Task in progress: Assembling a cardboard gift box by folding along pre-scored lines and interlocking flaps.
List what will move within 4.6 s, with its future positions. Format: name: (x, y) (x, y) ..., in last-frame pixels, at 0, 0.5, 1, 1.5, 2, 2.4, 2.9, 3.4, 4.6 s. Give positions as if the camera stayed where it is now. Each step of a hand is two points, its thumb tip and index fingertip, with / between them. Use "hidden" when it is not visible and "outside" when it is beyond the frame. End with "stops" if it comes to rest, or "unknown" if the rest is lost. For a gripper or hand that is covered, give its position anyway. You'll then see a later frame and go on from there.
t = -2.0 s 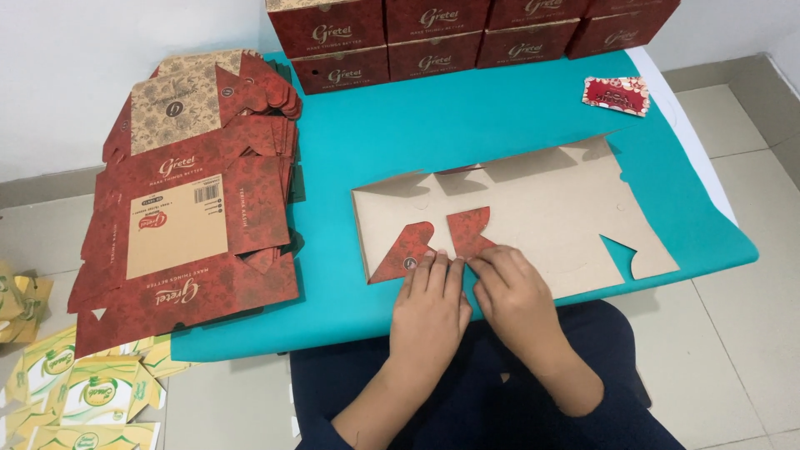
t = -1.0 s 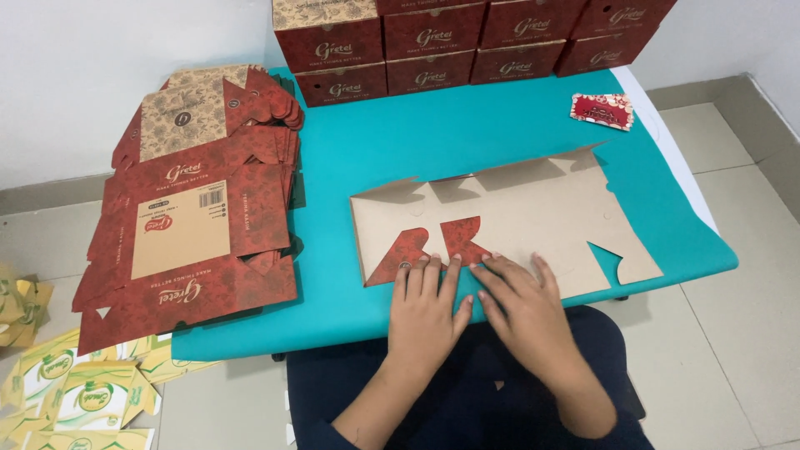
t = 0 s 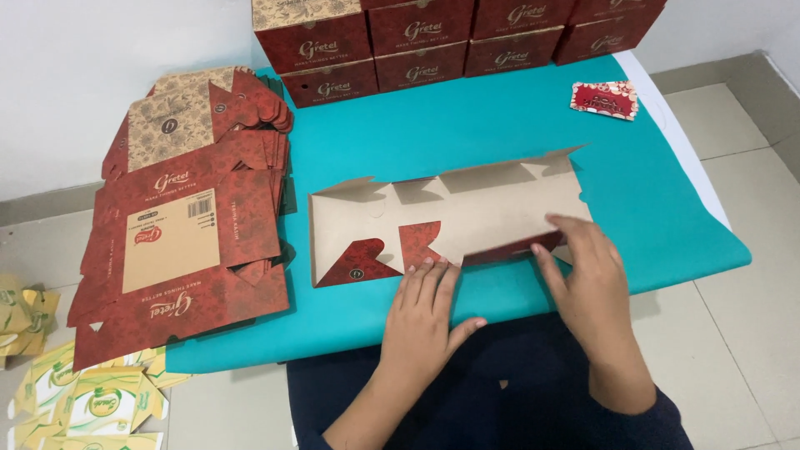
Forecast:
red and kraft cardboard gift box: (450, 221) (448, 224) (449, 217) (446, 216) (442, 219) (446, 217) (445, 217) (450, 215) (441, 197)
left hand: (489, 318)/(453, 264) (489, 319)/(454, 261) (512, 331)/(465, 267) (555, 323)/(538, 253) (575, 325)/(530, 245) (572, 330)/(536, 247) (574, 322)/(548, 247) (555, 293)/(541, 233) (498, 223)/(505, 206)
right hand: (536, 251)/(554, 219) (483, 274)/(473, 255) (540, 267)/(540, 243) (558, 282)/(547, 249) (630, 295)/(621, 266) (596, 298)/(592, 272) (570, 231)/(574, 225) (574, 248)/(611, 204) (537, 212)/(540, 195)

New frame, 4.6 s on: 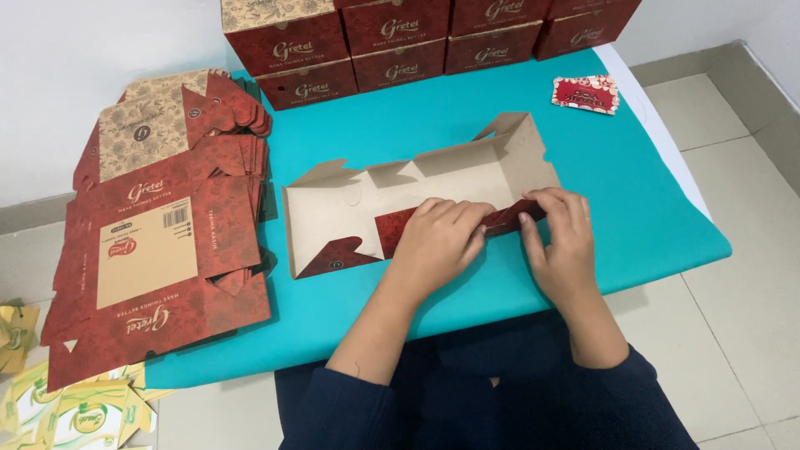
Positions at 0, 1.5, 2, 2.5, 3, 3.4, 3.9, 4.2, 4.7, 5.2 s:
red and kraft cardboard gift box: (425, 200) (422, 202) (422, 202) (433, 193) (437, 190) (440, 190) (461, 196) (454, 195) (432, 196) (434, 168)
left hand: (483, 226)/(490, 208) (424, 240)/(417, 216) (408, 250)/(402, 244) (449, 230)/(455, 226) (469, 224)/(478, 219) (480, 220)/(485, 215) (462, 245)/(468, 242) (427, 225)/(414, 193) (487, 293)/(449, 221) (385, 243)/(409, 192)
right hand: (523, 213)/(525, 196) (499, 209)/(491, 200) (497, 209)/(490, 205) (501, 212)/(492, 210) (504, 216)/(494, 215) (504, 217)/(495, 216) (556, 209)/(554, 175) (562, 203)/(536, 183) (499, 227)/(484, 199) (476, 198)/(477, 187)

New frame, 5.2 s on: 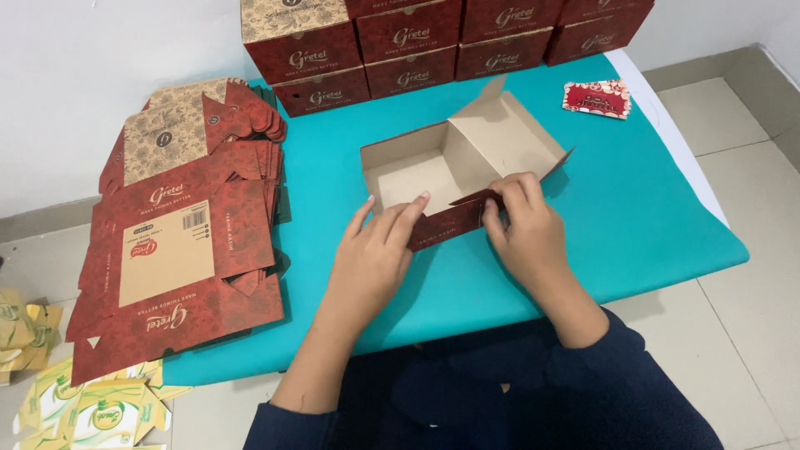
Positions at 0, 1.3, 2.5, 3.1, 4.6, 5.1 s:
red and kraft cardboard gift box: (450, 171) (466, 169) (464, 171) (461, 172) (462, 170) (443, 208)
left hand: (400, 244)/(425, 195) (438, 229)/(441, 212) (422, 235)/(427, 217) (413, 230)/(408, 225) (436, 234)/(432, 228) (394, 202)/(387, 174)
right hand: (491, 202)/(492, 191) (491, 206)/(487, 200) (465, 220)/(445, 204) (470, 225)/(447, 206) (464, 229)/(446, 215) (500, 224)/(487, 228)

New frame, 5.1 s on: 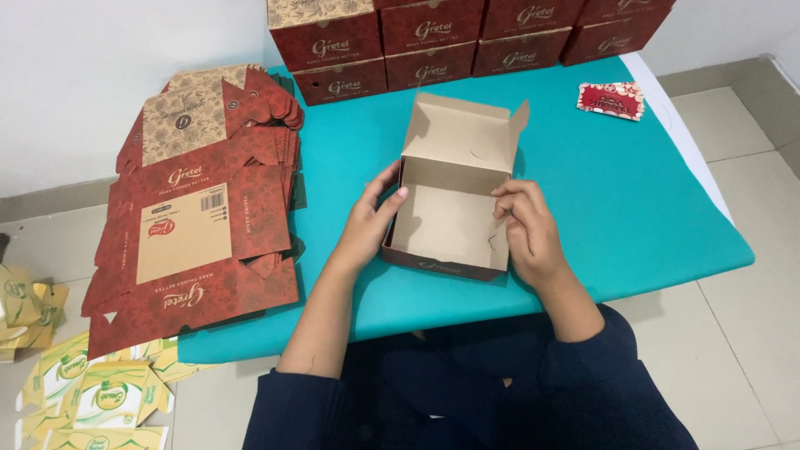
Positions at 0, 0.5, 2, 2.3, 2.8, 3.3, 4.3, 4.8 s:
red and kraft cardboard gift box: (455, 200) (433, 184) (420, 184) (416, 182) (433, 181) (435, 180) (440, 207) (439, 183)
red thank-you card: (610, 103) (606, 98) (399, 213) (410, 223) stops
left hand: (406, 193)/(399, 166) (381, 177)/(389, 168) (377, 181)/(378, 173) (370, 180)/(380, 169) (369, 175)/(385, 158) (349, 177)/(370, 144) (387, 203)/(370, 150) (383, 202)/(374, 152)
right hand: (511, 216)/(498, 221) (606, 130)/(609, 106) (447, 201)/(438, 197) (429, 212)/(440, 203) (518, 80)/(507, 95) (510, 122)/(502, 111) (491, 193)/(485, 147) (496, 188)/(491, 149)

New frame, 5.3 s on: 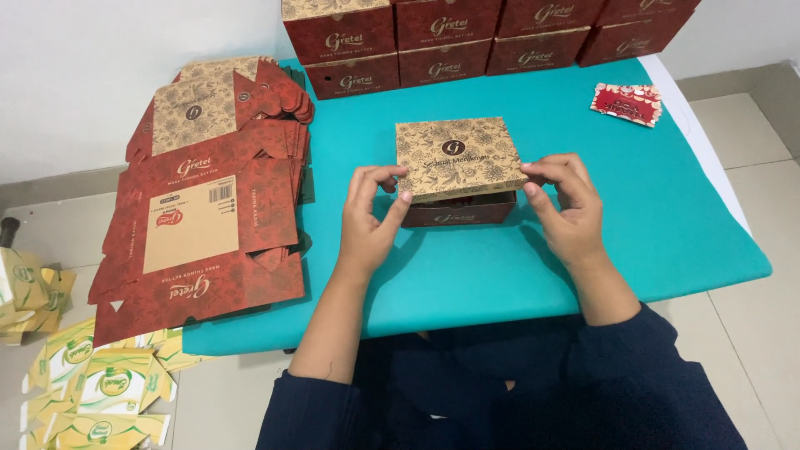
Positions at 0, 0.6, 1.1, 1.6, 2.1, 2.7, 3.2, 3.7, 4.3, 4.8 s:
red and kraft cardboard gift box: (458, 171) (458, 166) (458, 168) (459, 166) (457, 167) (456, 162) (434, 178) (301, 8) outside outside
left hand: (413, 193)/(406, 169) (412, 192)/(408, 186) (412, 192)/(408, 187) (412, 194)/(408, 189) (419, 203)/(406, 194) (426, 207)/(405, 163) (410, 224)/(375, 180) (390, 279)/(375, 260) (381, 279)/(370, 259) (366, 282)/(359, 265)
right hand: (523, 184)/(523, 167) (513, 193)/(516, 185) (514, 195)/(516, 185) (512, 196)/(516, 190) (503, 200)/(509, 194) (507, 194)/(516, 191) (463, 225)/(456, 182) (365, 78)/outside (341, 0)/outside (392, 158)/(384, 99)

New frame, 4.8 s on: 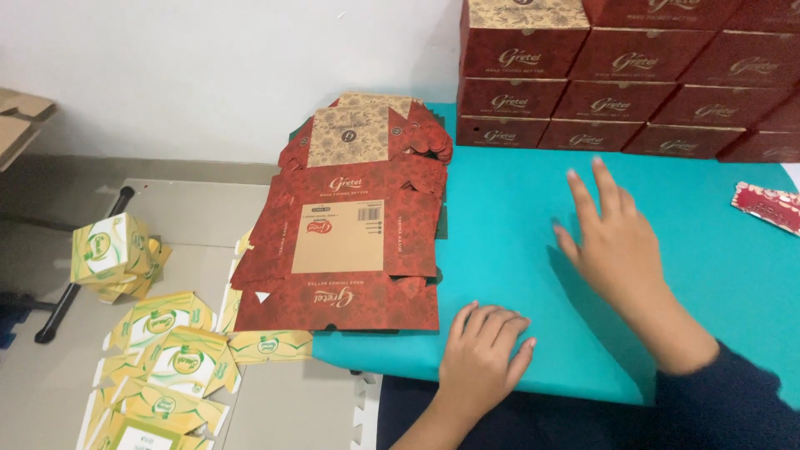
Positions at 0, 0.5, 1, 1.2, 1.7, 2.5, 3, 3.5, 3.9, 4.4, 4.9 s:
flat red and kraft box blank: (341, 217) (341, 217) (343, 223) (343, 222) (202, 147) (564, 326) (627, 306) (619, 298) (585, 280) (591, 280) (611, 272)
left hand: (530, 340)/(525, 321) (366, 325)/(368, 289) (363, 322)/(362, 302) (340, 299)/(347, 295) (129, 212)/(146, 213) (511, 404)/(512, 372) (561, 434)/(568, 412) outside/(642, 434) (614, 422)/(626, 397) (630, 433)/(624, 381) outside/(627, 383)
right hand: (559, 222)/(576, 170) (606, 306)/(622, 282) (603, 308)/(615, 284) (605, 307)/(617, 284) (596, 308)/(611, 284) (649, 365)/(655, 324) outside/(613, 373) (634, 407)/(620, 380) (624, 372)/(607, 343) (615, 359)/(607, 317) (620, 345)/(595, 312)

